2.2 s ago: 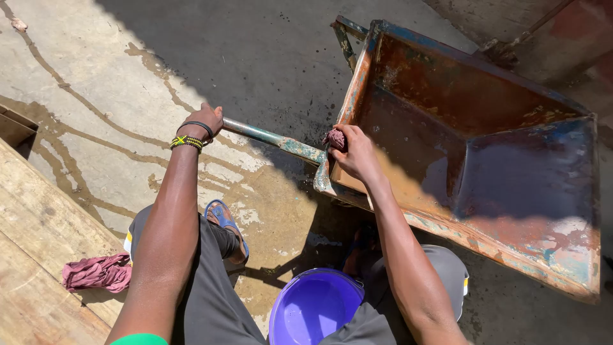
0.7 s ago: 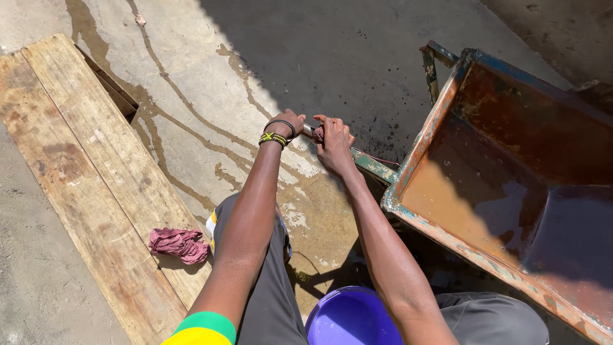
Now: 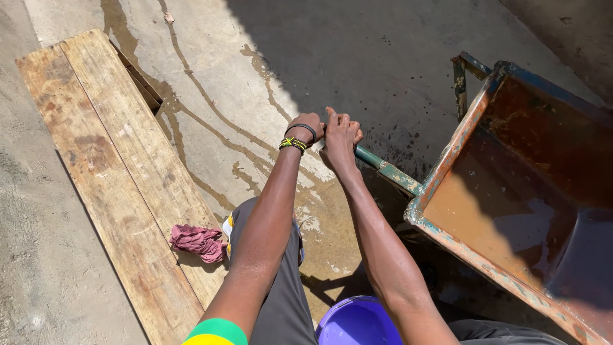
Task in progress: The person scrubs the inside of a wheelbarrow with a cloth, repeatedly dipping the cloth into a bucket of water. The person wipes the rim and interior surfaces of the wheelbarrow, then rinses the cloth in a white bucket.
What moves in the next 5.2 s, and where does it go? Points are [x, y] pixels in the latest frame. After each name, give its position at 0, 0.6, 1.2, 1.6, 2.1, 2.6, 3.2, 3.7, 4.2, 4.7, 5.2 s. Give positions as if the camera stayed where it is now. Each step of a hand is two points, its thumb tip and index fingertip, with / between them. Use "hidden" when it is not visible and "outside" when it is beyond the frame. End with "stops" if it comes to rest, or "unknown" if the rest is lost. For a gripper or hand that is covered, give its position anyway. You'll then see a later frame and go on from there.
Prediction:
rusty green metal wheelbarrow: [536, 196] [536, 199] [540, 197] [547, 206] [557, 212] [553, 206] [559, 210] [565, 218] [567, 215] [572, 222] [581, 232]
wet maroon cloth: [327, 129] [344, 151] [336, 145] [332, 140] [323, 137] [310, 108] [366, 135] [372, 197] [400, 198] [394, 205] [496, 293]
left hand: [325, 125]/[316, 131] [323, 125]/[318, 132] [347, 128]/[344, 128] [330, 152]/[342, 130] [318, 135]/[325, 122] [310, 100]/[309, 97] [357, 141]/[363, 130] [344, 146]/[346, 138] [341, 148]/[346, 138] [346, 151]/[351, 141] [448, 255]/[455, 234]
right hand: [327, 143]/[329, 111] [341, 167]/[346, 142] [341, 161]/[348, 134] [348, 150]/[357, 142] [350, 160]/[356, 141] [345, 165]/[355, 143] [344, 143]/[352, 139] [357, 191]/[364, 185] [395, 191]/[396, 189] [399, 207]/[398, 201] [496, 286]/[495, 287]

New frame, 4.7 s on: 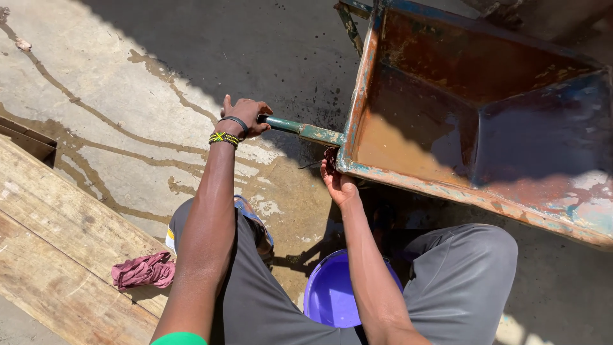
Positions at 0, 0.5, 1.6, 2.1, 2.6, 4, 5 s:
rusty green metal wheelbarrow: [469, 120] [477, 126] [483, 123] [499, 116] [508, 109] [497, 81] [512, 111]
wet maroon cloth: [331, 161] [434, 202] [460, 195] [488, 169] [492, 166] [465, 122] [497, 134]
left hand: [267, 126]/[269, 114] [387, 186]/[387, 166] [379, 152]/[396, 153] [414, 135]/[422, 127] [420, 122]/[417, 112] [441, 122]/[425, 107] [446, 89]/[433, 82]
right hand: [336, 161]/[334, 156] [432, 196]/[432, 198] [469, 184]/[466, 187] [502, 153]/[494, 157] [506, 148]/[496, 155] [466, 121]/[464, 116] [499, 136]/[497, 143]

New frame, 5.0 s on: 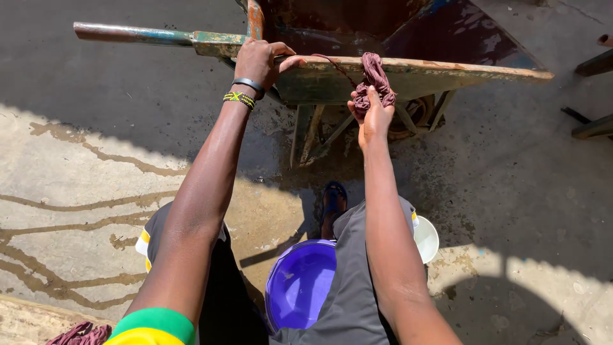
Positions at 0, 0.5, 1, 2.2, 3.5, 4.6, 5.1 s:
rusty green metal wheelbarrow: [374, 58] [372, 37] [372, 34] [369, 21] [370, 17] [374, 23] [374, 21]
wet maroon cloth: [373, 84] [341, 67] [359, 60] [376, 46] [353, 45] [309, 59] [281, 71]
left hand: [302, 58]/[292, 55] [302, 37]/[291, 34] [302, 16]/[293, 30] outside/[301, 11] outside/[307, 8] outside/[304, 11] outside/[299, 13]
right hand: [372, 87]/[379, 93] [334, 71]/[362, 78] [355, 73]/[380, 75] [369, 35]/[389, 72] [351, 59]/[364, 42] [313, 74]/[318, 53] [270, 70]/[276, 67]

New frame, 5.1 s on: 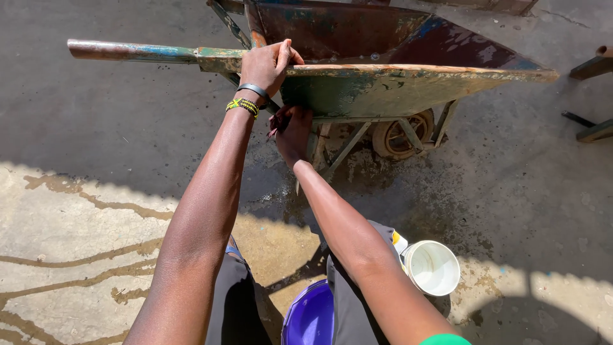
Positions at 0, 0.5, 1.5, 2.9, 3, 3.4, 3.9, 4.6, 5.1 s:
wet maroon cloth: [284, 119] [339, 114] [304, 86] [371, 84] [382, 87] [365, 89] [402, 90] [400, 85] [396, 85]
left hand: [288, 40]/[300, 65] [290, 42]/[301, 66] [295, 35]/[306, 61] [300, 38]/[308, 56] [299, 41]/[310, 60] [326, 37]/[294, 66] [376, 57]/[331, 72] [371, 53]/[334, 67] [375, 52]/[336, 69]
right hand: [273, 118]/[279, 115] [328, 111]/[353, 110] [308, 99]/[325, 78] [385, 88]/[397, 90] [390, 93]/[402, 93] [374, 86]/[391, 86] [418, 85]/[411, 78] [406, 75]/[407, 81] [401, 78]/[400, 77]

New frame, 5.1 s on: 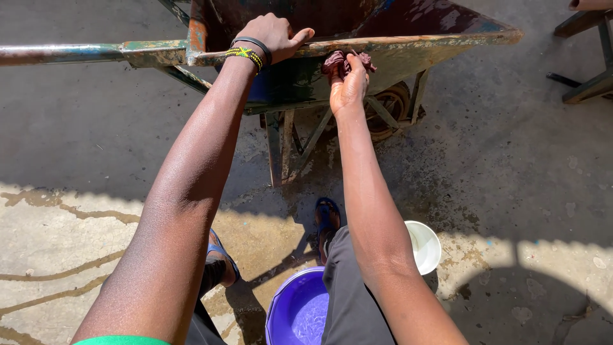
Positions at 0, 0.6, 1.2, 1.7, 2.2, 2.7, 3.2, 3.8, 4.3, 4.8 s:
wet maroon cloth: [345, 63] [358, 65] [360, 69] [317, 77] [360, 68] [307, 73] [327, 68] [330, 71] [291, 78] [328, 73]
left hand: [314, 30]/[278, 52] [314, 30]/[278, 53] [316, 35]/[283, 57] [318, 39]/[276, 57] [322, 52]/[297, 49] [317, 51]/[296, 48] [318, 48]/[293, 49] stops
right hand: [349, 55]/[349, 54] [363, 63]/[384, 73] [365, 72]/[395, 75] [339, 76]/[335, 91] [360, 72]/[387, 69] [306, 84]/[318, 78] [341, 76]/[335, 72] [334, 80]/[339, 78] [279, 82]/[296, 71] [344, 72]/[332, 75]

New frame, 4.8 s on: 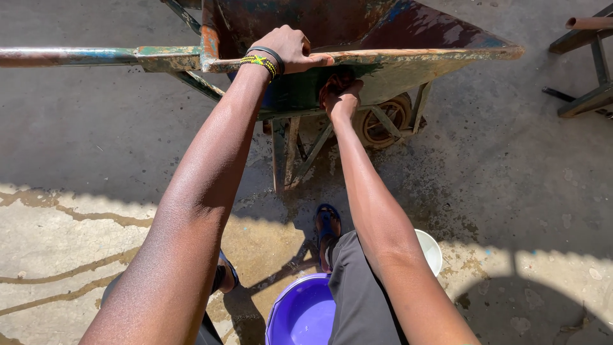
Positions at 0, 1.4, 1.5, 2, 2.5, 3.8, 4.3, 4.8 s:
wet maroon cloth: [336, 83] [315, 105] [334, 104] [299, 113] [346, 93] [401, 85] [344, 84] [393, 78]
left hand: [331, 58]/[305, 57] [331, 61]/[305, 59] [332, 61]/[303, 58] [334, 65]/[300, 65] [331, 64]/[305, 57] [318, 77]/[297, 75] [321, 67]/[296, 65] [330, 68]/[292, 70]
right hand: [351, 83]/[339, 86] [322, 99]/[326, 103] [332, 98]/[341, 104] [291, 106]/[301, 105] [348, 97]/[358, 91] [397, 88]/[406, 88] [356, 82]/[363, 91] [395, 84]/[409, 93]

